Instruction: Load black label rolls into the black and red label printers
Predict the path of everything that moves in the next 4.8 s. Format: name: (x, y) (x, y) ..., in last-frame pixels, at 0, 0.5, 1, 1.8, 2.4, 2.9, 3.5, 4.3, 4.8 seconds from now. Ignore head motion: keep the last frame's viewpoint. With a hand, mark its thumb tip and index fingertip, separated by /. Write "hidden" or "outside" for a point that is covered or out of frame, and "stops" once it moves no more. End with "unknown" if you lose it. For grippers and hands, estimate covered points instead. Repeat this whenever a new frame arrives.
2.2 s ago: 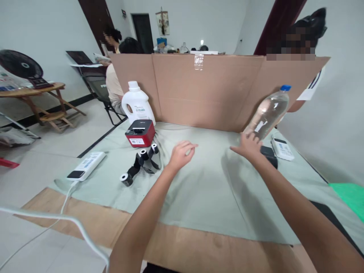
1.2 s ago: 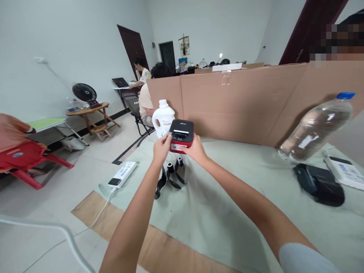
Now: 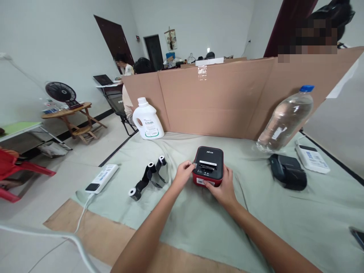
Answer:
small black label roll: hidden hidden (208, 159) (211, 161) (138, 158) (140, 160) stops
black label roll: (162, 161) (162, 161) (162, 161) (162, 161) (162, 161) (162, 161) (177, 148) (209, 149) (210, 154)
left hand: (196, 165)/(190, 169) (197, 166)/(189, 167) (196, 163)/(189, 167) (209, 163)/(210, 161) (140, 158)/(134, 158) (135, 159)/(131, 159) (180, 150)/(178, 141) (206, 160)/(212, 145) (205, 175)/(208, 162)
right hand: (204, 180)/(219, 162) (205, 180)/(219, 162) (205, 180)/(218, 162) (206, 180)/(219, 162) (204, 180)/(218, 162) (205, 181)/(218, 161) (218, 164)/(221, 154) (210, 145)/(203, 140) (212, 151)/(210, 152)

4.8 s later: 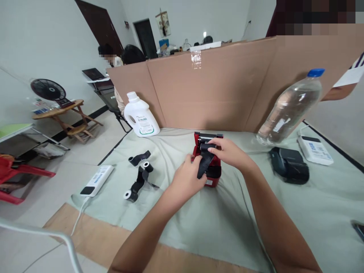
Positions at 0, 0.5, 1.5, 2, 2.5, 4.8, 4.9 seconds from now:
red and black label printer: (212, 168) (207, 160) (206, 161) (205, 162) (206, 162) (146, 140) (146, 140)
black label roll: (207, 152) (203, 160) (205, 167) hidden hidden hidden hidden
left hand: (201, 174)/(205, 160) (201, 179)/(204, 172) (202, 183)/(203, 186) (203, 170)/(194, 179) (196, 160)/(191, 167) (135, 140)/(138, 142) (135, 140)/(137, 142)
right hand: (209, 148)/(206, 149) (207, 155)/(204, 155) (221, 135)/(221, 144) (216, 160)/(212, 147) (215, 162)/(212, 147) (278, 155)/(295, 151) (273, 155)/(291, 151)

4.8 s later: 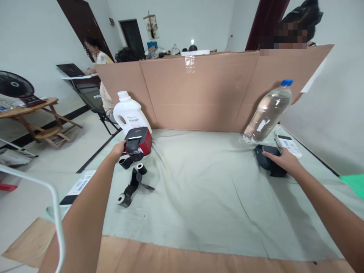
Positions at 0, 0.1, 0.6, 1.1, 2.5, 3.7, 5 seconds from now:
black label printer: (271, 160) (270, 160) (216, 159) (198, 160) (200, 159) (199, 159) (198, 156)
black label roll: hidden hidden hidden hidden hidden (198, 151) (160, 170)
left hand: (127, 142)/(130, 144) (127, 142)/(129, 144) (129, 142)/(130, 144) (182, 158)/(186, 154) (192, 153)/(195, 146) (197, 149)/(197, 147) (164, 172)/(159, 173)
right hand: (262, 152)/(275, 148) (258, 152)/(272, 148) (207, 155)/(215, 149) (195, 149)/(202, 147) (209, 154)/(204, 151) stops

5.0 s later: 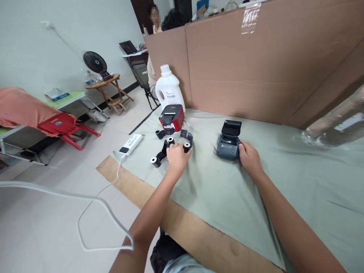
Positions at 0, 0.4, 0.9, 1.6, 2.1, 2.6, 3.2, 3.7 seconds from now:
black label roll: (170, 142) (168, 140) (193, 125) (236, 130) (227, 144) (227, 150) hidden hidden
left hand: (190, 149)/(185, 150) (174, 139)/(170, 135) (195, 126)/(188, 126) (231, 144)/(226, 126) (222, 152)/(220, 144) (229, 159)/(226, 160) (227, 166)/(229, 166) (227, 175)/(232, 177)
right hand: (240, 144)/(237, 140) (240, 144)/(236, 140) (234, 134)/(229, 135) (238, 132)/(235, 126) (232, 136)/(227, 133) (234, 125)/(234, 120) (230, 140)/(232, 133) (216, 144)/(229, 137)

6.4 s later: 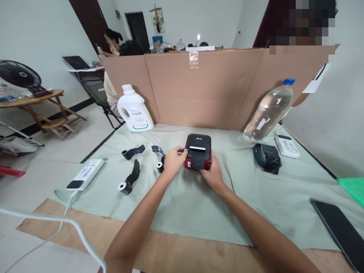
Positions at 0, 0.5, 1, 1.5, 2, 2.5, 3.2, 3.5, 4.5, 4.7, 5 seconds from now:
black label roll: hidden hidden (199, 143) (202, 142) (199, 147) (197, 142) (141, 143) (146, 149) (147, 155) stops
black label roll: (125, 187) (125, 187) (125, 187) (125, 187) (125, 187) (125, 187) (125, 187) (125, 187) (120, 182) (133, 160) (187, 146)
left hand: (186, 151)/(187, 154) (187, 151)/(181, 154) (186, 142)/(186, 145) (198, 138)/(195, 132) (197, 144)/(200, 144) (195, 144)/(196, 141) (145, 145)/(142, 140) (148, 152)/(148, 146) (130, 183)/(126, 183) (142, 164)/(133, 153) (188, 152)/(188, 145)

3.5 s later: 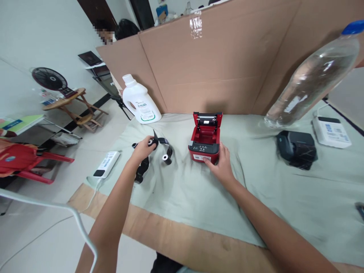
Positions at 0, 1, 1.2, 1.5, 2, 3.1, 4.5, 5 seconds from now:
black label roll: (138, 178) (130, 173) (135, 155) (184, 142) (207, 137) (208, 135) (207, 144) (204, 144)
left hand: (155, 144)/(155, 138) (138, 175)/(136, 173) (145, 159)/(136, 148) (186, 149)/(188, 140) (205, 137)/(210, 132) (203, 137)/(209, 132) (208, 152)/(211, 145) (202, 154)/(206, 154)
right hand: (205, 157)/(217, 140) (205, 158)/(216, 140) (204, 158)/(216, 140) (205, 157)/(217, 140) (204, 158)/(218, 140) (204, 158)/(218, 139) (208, 159)/(217, 140) (219, 116)/(218, 114)

